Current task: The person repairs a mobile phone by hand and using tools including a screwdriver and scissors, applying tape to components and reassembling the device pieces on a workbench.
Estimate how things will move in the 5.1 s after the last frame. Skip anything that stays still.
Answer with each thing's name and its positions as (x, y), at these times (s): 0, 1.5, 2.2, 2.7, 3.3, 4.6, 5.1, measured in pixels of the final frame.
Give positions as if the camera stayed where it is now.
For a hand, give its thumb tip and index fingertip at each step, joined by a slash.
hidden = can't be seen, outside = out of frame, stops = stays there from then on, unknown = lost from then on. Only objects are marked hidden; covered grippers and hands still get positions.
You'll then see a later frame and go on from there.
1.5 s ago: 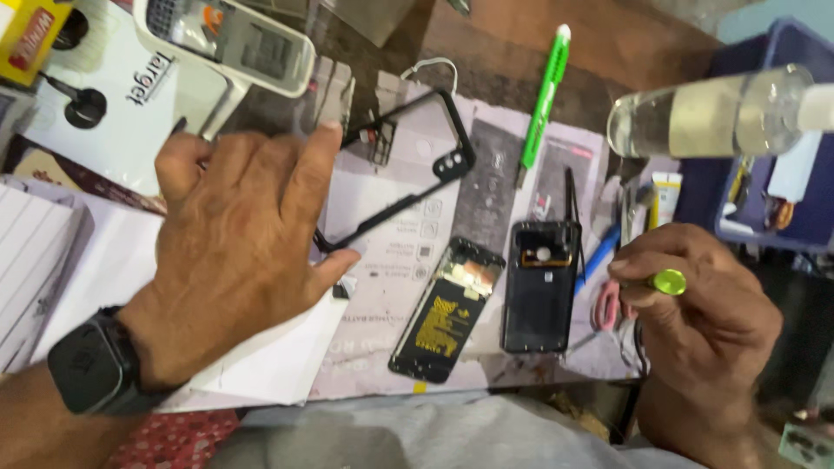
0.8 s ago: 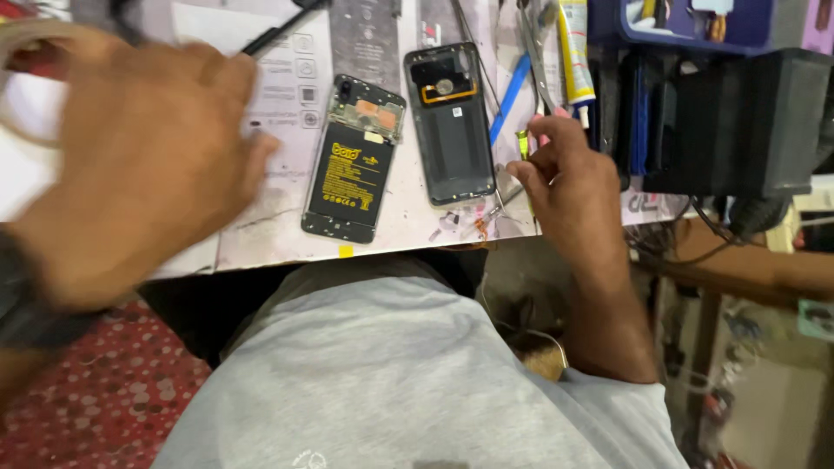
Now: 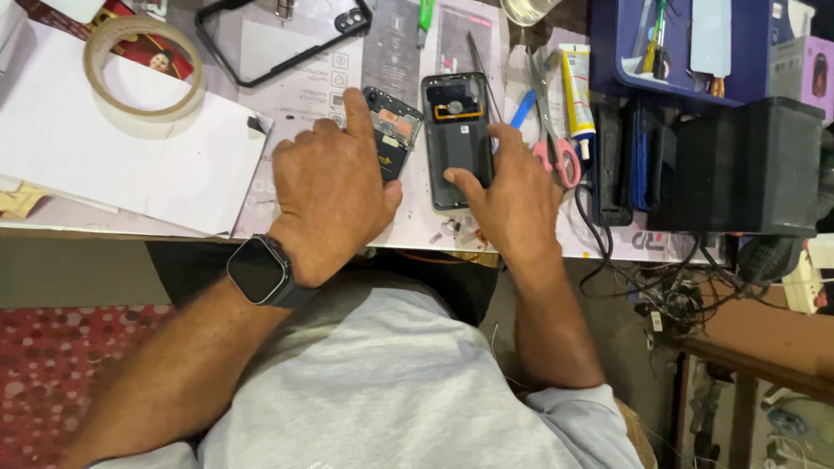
opened phone body with exposed battery: (386, 143) (367, 144) (365, 142) (372, 138) (381, 146) (375, 139) (383, 147)
phone back cover: (457, 141) (463, 154) (437, 168) (486, 139) (464, 146) (494, 144) (523, 140)
left hand: (394, 191)/(344, 90) (372, 140)/(393, 115) (350, 114)/(383, 115) (341, 101)/(398, 103) (373, 116)/(412, 129) (273, 100)/(399, 91) (278, 109)/(414, 103)
right hand: (449, 174)/(494, 129) (489, 166)/(461, 134) (477, 185)/(437, 145) (505, 174)/(483, 136) (513, 182)/(459, 153) (533, 207)/(476, 147) (549, 190)/(492, 132)

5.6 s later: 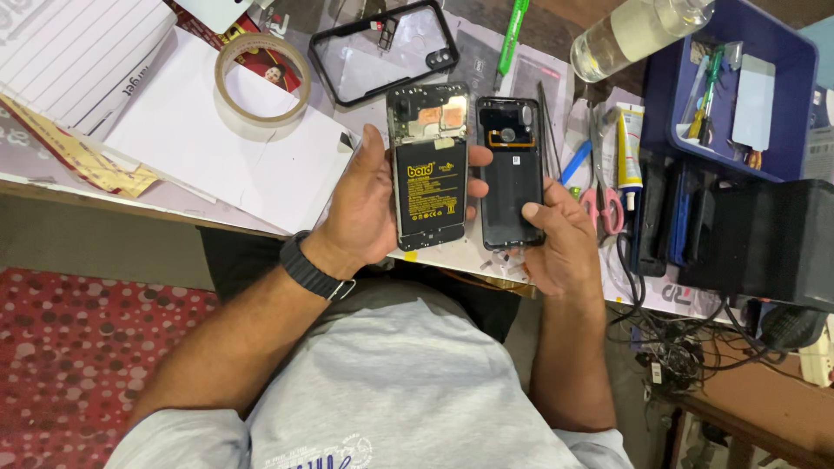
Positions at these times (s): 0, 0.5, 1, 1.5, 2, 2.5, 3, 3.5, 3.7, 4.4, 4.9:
opened phone body with exposed battery: (429, 165) (433, 170) (436, 172) (433, 172) (434, 160) (458, 90) (485, 37) (482, 50) (483, 50) (477, 49) (497, 61)
phone back cover: (511, 173) (510, 175) (512, 175) (518, 174) (530, 164) (547, 95) (585, 52) (612, 66) (620, 67) (598, 67) (599, 79)
left hand: (362, 125)/(467, 133) (357, 127)/(471, 135) (363, 128)/(473, 136) (357, 124)/(469, 129) (359, 109)/(471, 128) (400, 12)/(508, 76) outside outside outside outside/(521, 30) (494, 15)/(538, 26)
right hand: (529, 207)/(518, 178) (528, 208)/(515, 181) (530, 209)/(517, 172) (543, 217)/(515, 168) (573, 204)/(511, 172) (598, 130)/(524, 95) (628, 103)/(559, 47) (647, 133)/(578, 62) (646, 138)/(576, 56) (634, 118)/(553, 42) (627, 124)/(566, 55)

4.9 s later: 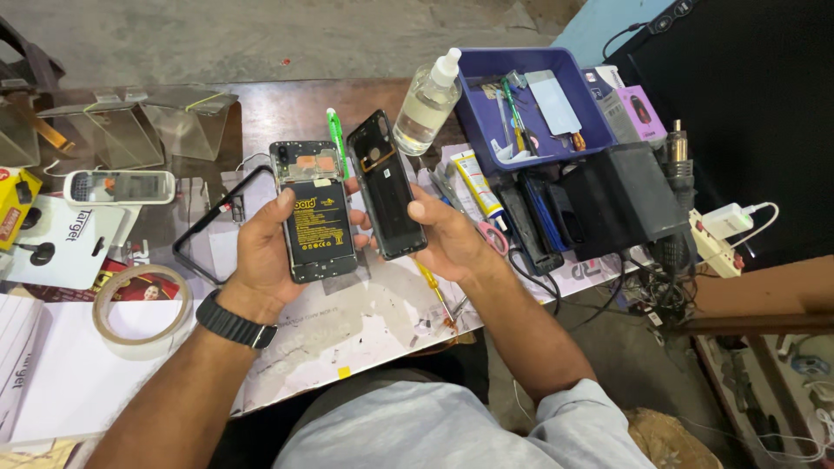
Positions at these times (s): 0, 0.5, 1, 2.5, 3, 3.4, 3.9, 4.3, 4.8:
opened phone body with exposed battery: (314, 211) (325, 211) (321, 214) (326, 218) (325, 218) (319, 222) (321, 223) (320, 223) (321, 230)
phone back cover: (386, 185) (386, 184) (387, 187) (393, 191) (393, 190) (396, 192) (386, 221) (380, 225) (382, 235)
left hand: (283, 192)/(335, 172) (298, 200)/(348, 191) (299, 201)/(350, 188) (302, 208)/(352, 194) (304, 208)/(350, 198) (289, 203)/(344, 182) (263, 196)/(341, 186) stops
right hand: (415, 206)/(363, 179) (421, 197)/(376, 192) (425, 201)/(375, 195) (436, 208)/(381, 202) (437, 207)/(385, 205) (427, 229)/(395, 199) (389, 274)/(395, 205) (382, 278)/(391, 208) (383, 285)/(391, 217)

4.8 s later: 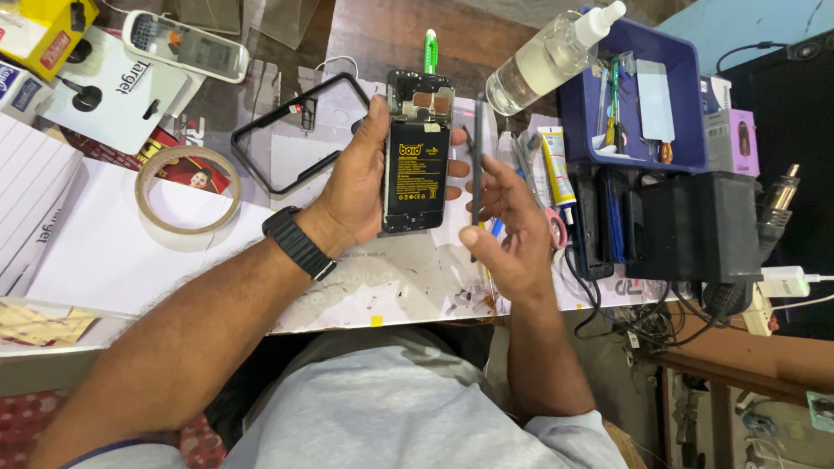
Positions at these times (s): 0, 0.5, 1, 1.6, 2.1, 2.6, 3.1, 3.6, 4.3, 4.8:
opened phone body with exposed battery: (418, 152) (419, 145) (413, 155) (439, 164) (432, 176) (443, 197) (429, 202) (433, 213) stops
phone back cover: (477, 177) (430, 142) (419, 146) (435, 160) (421, 171) (417, 190) (409, 192) (418, 206) stops
left hand: (372, 102)/(445, 108) (422, 119)/(458, 122) (417, 130)/(456, 124) (430, 137)/(421, 111) (453, 175)/(397, 86) (445, 188)/(423, 112) (438, 188)/(436, 135) (446, 204)/(447, 144) (447, 206)/(445, 140) (448, 210)/(434, 131)
right hand: (466, 230)/(488, 160) (413, 199)/(465, 131) (417, 198)/(463, 137) (449, 185)/(436, 175) (416, 212)/(419, 190) (421, 227)/(428, 175) (420, 240)/(415, 198) (418, 245)/(420, 213) (423, 241)/(422, 210) (423, 231)/(422, 204)

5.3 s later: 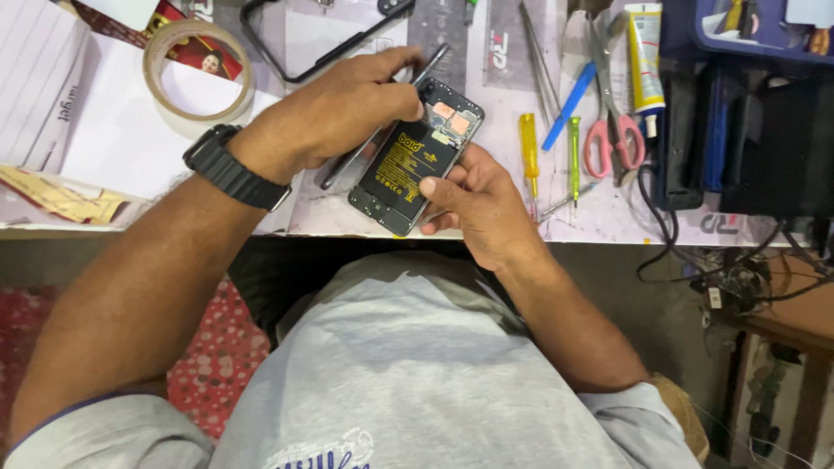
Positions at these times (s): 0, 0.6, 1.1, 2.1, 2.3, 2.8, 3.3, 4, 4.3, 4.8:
phone back cover: (384, 117) (399, 109) (407, 111) (401, 113) (396, 110) (392, 112) (382, 126) (388, 137) stops
left hand: (413, 110)/(422, 65) (434, 114)/(423, 44) (439, 122)/(435, 48) (432, 116)/(438, 91) (428, 116)/(435, 96) (423, 112)/(430, 106) (415, 132)/(434, 117) (419, 148)/(430, 123) (422, 150)/(427, 125) (426, 142)/(427, 123)
right hand: (427, 180)/(423, 156) (422, 166)/(423, 131) (426, 180)/(419, 142) (452, 206)/(461, 140) (440, 199)/(453, 144) (435, 195)/(451, 156) (460, 129)/(481, 76) (475, 108)/(467, 89) (471, 110)/(465, 91) (465, 108)/(463, 89)

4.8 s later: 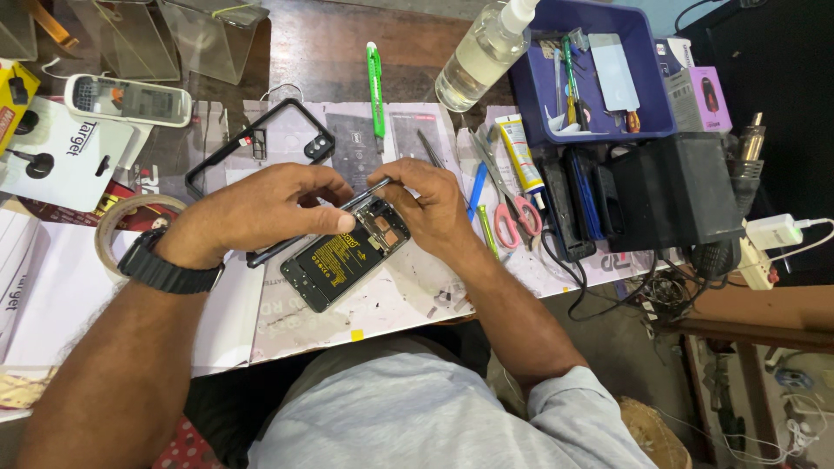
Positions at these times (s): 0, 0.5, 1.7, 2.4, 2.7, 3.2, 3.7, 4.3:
phone back cover: (321, 223) (320, 218) (322, 226) (311, 215) (305, 220) (294, 207) (324, 213) (340, 223)
left hand: (348, 226)/(350, 208) (339, 218)/(345, 204) (341, 226)/(332, 218) (324, 191)/(332, 210) (314, 180)/(328, 211) (305, 179)/(319, 204) (347, 211)/(337, 182) (360, 247)/(340, 188)
right hand: (380, 191)/(374, 177) (378, 189)/(373, 175) (376, 234)/(373, 212) (387, 236)/(392, 216) (390, 236)/(396, 217) (404, 235)/(408, 216) (387, 266)/(394, 226) (389, 240)/(404, 222)

